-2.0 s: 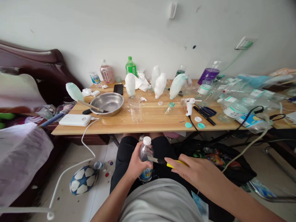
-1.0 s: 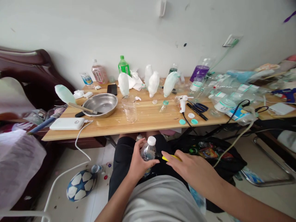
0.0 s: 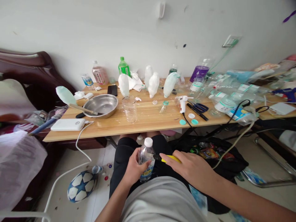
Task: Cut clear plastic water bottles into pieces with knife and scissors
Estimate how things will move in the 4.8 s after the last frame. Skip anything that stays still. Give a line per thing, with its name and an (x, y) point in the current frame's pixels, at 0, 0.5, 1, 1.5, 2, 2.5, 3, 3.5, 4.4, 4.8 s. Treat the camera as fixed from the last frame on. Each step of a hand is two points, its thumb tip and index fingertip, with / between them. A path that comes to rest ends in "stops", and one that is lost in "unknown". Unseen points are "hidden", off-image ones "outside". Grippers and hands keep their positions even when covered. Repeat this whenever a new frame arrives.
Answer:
yellow utility knife: (165, 159) (163, 157) (164, 155) (166, 158) (164, 161) (165, 159) (165, 155) (164, 151) (162, 164) (165, 161)
clear bottle with blue label: (146, 162) (142, 162) (146, 162) (145, 163) (146, 168) (147, 169) (151, 167) (150, 160) (147, 168) (145, 166)
left hand: (152, 160)/(147, 153) (148, 161)/(143, 147) (151, 162)/(147, 154) (149, 163)/(148, 154) (150, 167)/(150, 160) (151, 170)/(152, 163) (150, 175)/(156, 161) (150, 155)/(153, 150) (147, 159)/(146, 155) (147, 158)/(147, 158)
right hand: (174, 162)/(162, 155) (170, 161)/(161, 153) (173, 157)/(162, 152) (173, 160)/(163, 154) (173, 163)/(162, 157) (169, 160)/(159, 156) (168, 158)/(158, 153) (166, 154)/(160, 147) (171, 166)/(161, 156) (172, 163)/(163, 155)

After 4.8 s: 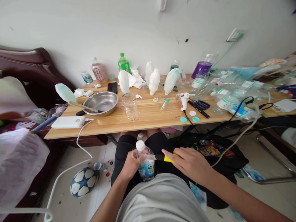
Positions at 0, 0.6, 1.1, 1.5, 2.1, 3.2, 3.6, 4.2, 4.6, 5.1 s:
yellow utility knife: (166, 158) (165, 155) (166, 156) (165, 155) (166, 158) (164, 152) (165, 153) stops
clear bottle with blue label: (146, 163) (148, 163) (147, 163) (148, 161) (151, 166) (153, 169) (154, 170) (155, 170) stops
left hand: (148, 155)/(148, 155) (150, 155)/(149, 155) (148, 157)/(148, 157) (149, 162)/(150, 154) (159, 164)/(155, 159) (163, 168)/(161, 165) (164, 170)/(162, 167) (165, 168)/(162, 167) stops
right hand: (173, 160)/(163, 152) (175, 157)/(164, 149) (172, 156)/(162, 150) (169, 156)/(160, 150) (175, 157)/(164, 150) (167, 153)/(158, 147) stops

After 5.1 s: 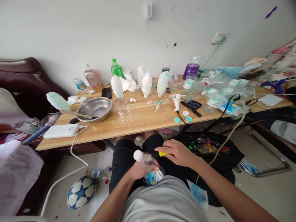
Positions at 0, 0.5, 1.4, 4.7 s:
yellow utility knife: (161, 154) (160, 153) (165, 122) (153, 117)
clear bottle with blue label: (151, 170) (151, 169) (145, 166) (136, 212)
left hand: (160, 169)/(157, 167) (161, 167)/(158, 166) (153, 163)/(149, 160) (148, 191)/(155, 206)
right hand: (164, 153)/(154, 148) (164, 152)/(155, 148) (169, 128)/(165, 118) (160, 178)/(156, 177)

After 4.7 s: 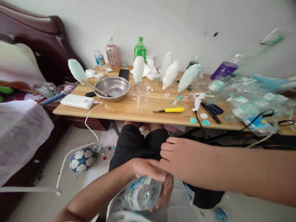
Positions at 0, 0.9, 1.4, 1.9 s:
clear bottle with blue label: (144, 192) (162, 188) (151, 211) (133, 166)
clear bottle top with white cap: hidden (206, 187) (197, 188) (189, 189)
left hand: (164, 177)/(164, 192) (168, 167)/(178, 182) (161, 212)/(152, 205) (125, 158)/(138, 157)
right hand: (171, 169)/(167, 167) (176, 169)/(181, 170) (169, 214)/(167, 221) (173, 173)/(169, 182)

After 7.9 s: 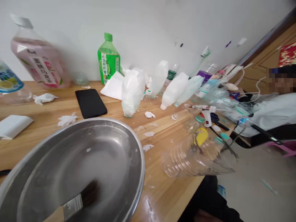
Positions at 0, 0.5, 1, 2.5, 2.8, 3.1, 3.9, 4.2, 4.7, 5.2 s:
clear bottle top with white cap: hidden hidden outside outside outside (291, 155) (279, 153) (253, 150) outside outside
ribbed clear bottle body: (197, 157) (197, 157) (197, 157) (197, 157) (213, 159) (250, 191) (202, 138) (226, 182) (262, 214) (273, 218)

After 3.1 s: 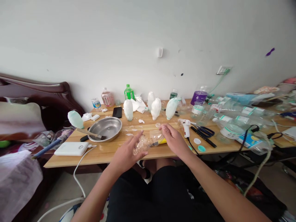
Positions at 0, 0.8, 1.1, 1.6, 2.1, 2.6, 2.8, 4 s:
clear bottle top with white cap: (156, 134) (190, 149) (165, 139) (157, 148) (162, 152) (162, 155) (160, 160) (155, 164)
ribbed clear bottle body: (140, 145) (136, 126) (131, 137) (140, 153) (148, 160) (150, 165) (150, 168) (151, 205)
left hand: (146, 153)/(142, 131) (129, 115)/(131, 114) (124, 124)/(129, 124) (146, 161)/(142, 137) (155, 173)/(152, 145) (156, 176)/(153, 149) (155, 176)/(151, 150) (144, 175)/(157, 181)
right hand: (162, 126)/(160, 132) (201, 150)/(198, 148) (166, 142)/(169, 141) (165, 143)/(159, 141) (168, 142)/(165, 144) (169, 143)/(165, 147) (167, 145)/(166, 153) (161, 184)/(153, 160)

